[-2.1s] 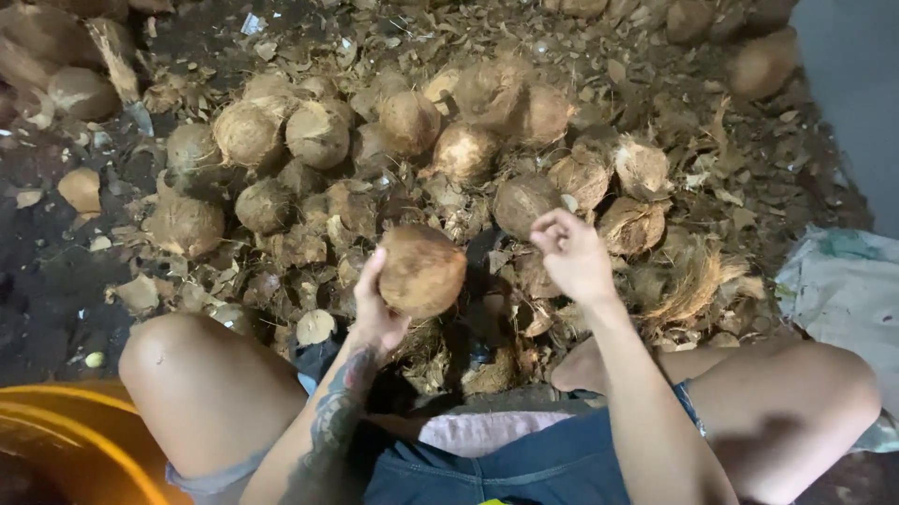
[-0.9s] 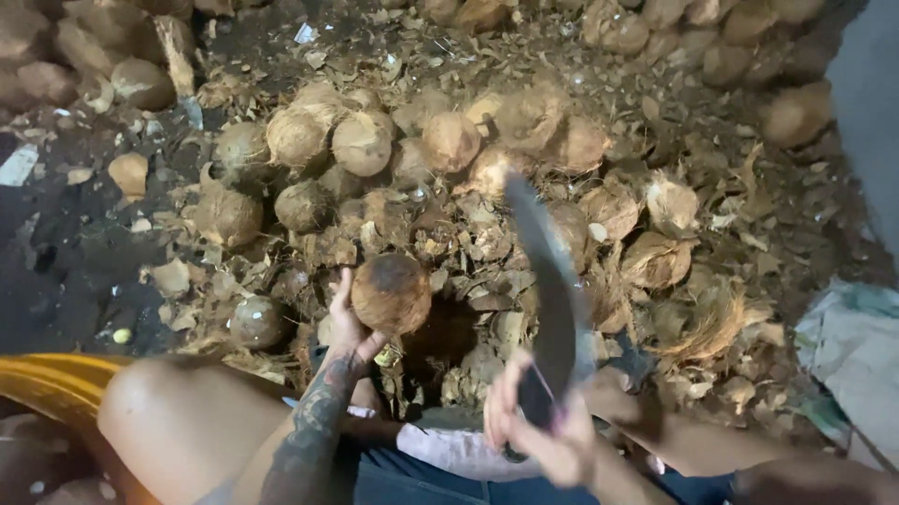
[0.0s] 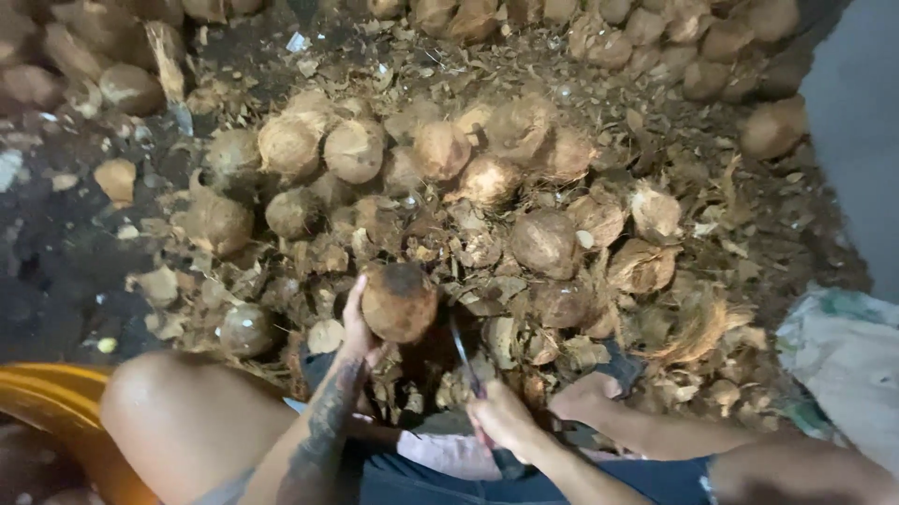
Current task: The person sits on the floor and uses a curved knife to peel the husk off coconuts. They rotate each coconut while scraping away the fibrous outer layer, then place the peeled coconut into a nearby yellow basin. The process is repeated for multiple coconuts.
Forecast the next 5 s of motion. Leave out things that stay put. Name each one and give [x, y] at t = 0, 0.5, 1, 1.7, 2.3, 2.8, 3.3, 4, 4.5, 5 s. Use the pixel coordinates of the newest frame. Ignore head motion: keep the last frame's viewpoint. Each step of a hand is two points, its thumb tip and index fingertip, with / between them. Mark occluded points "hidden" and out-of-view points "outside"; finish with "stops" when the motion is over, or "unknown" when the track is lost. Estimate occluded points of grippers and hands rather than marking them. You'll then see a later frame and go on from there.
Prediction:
curved knife: [468, 368] [455, 356] [454, 336] [458, 358] [468, 352] [452, 363] [476, 356] [480, 370] [474, 375] [450, 346]
left hand: [360, 277]/[386, 273] [357, 277]/[389, 273] [360, 276]/[389, 267] [360, 278]/[385, 272] [381, 293]/[394, 275] [375, 289]/[397, 283] [363, 277]/[394, 275] [347, 274]/[376, 273] [350, 276]/[392, 273] [371, 279]/[392, 280]
right hand: [469, 409]/[465, 401] [461, 402]/[459, 401] [476, 393]/[477, 408] [464, 406]/[460, 400] [466, 392]/[472, 388] [471, 409]/[468, 381] [476, 392]/[474, 380] [476, 400]/[482, 418] [478, 410]/[475, 403] [479, 399]/[484, 390]

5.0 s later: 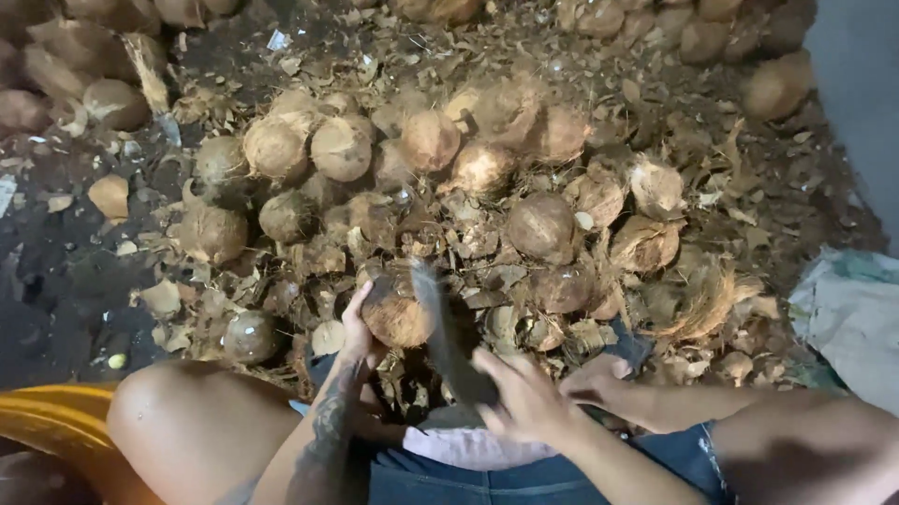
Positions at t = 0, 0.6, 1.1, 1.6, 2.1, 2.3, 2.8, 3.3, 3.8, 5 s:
brown coconut: [396, 309] [398, 309] [399, 304] [406, 302] [410, 291] [410, 293] [411, 298] [407, 293] [402, 303] [398, 306]
curved knife: [448, 348] [450, 341] [511, 409] [508, 343] [453, 343] [482, 343] [484, 344] [466, 331] [610, 401] [575, 416]
left hand: [367, 282]/[390, 281] [370, 280]/[394, 280] [364, 276]/[395, 277] [372, 277]/[400, 276] [373, 276]/[398, 274] [376, 280]/[408, 269] [376, 279]/[408, 275] [379, 283]/[407, 274] [363, 278]/[402, 274] [358, 278]/[393, 277]
right hand: [479, 400]/[485, 390] [490, 399]/[479, 362] [484, 436]/[485, 414] [499, 407]/[512, 379] [482, 405]/[482, 362] [465, 403]/[477, 401] [498, 388]/[492, 382] [482, 408]/[493, 392] [510, 420]/[514, 427] [498, 406]/[508, 411]

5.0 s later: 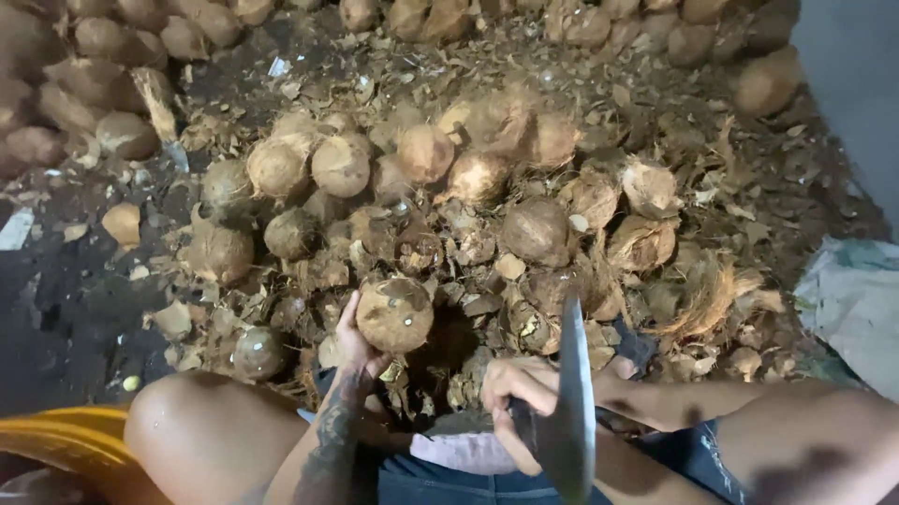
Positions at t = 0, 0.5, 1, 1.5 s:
curved knife: [567, 407] [508, 348] [488, 340] [467, 335]
right hand: [493, 402]/[503, 407] [486, 409]/[496, 412] [490, 405]/[504, 408] [476, 399]/[477, 398]

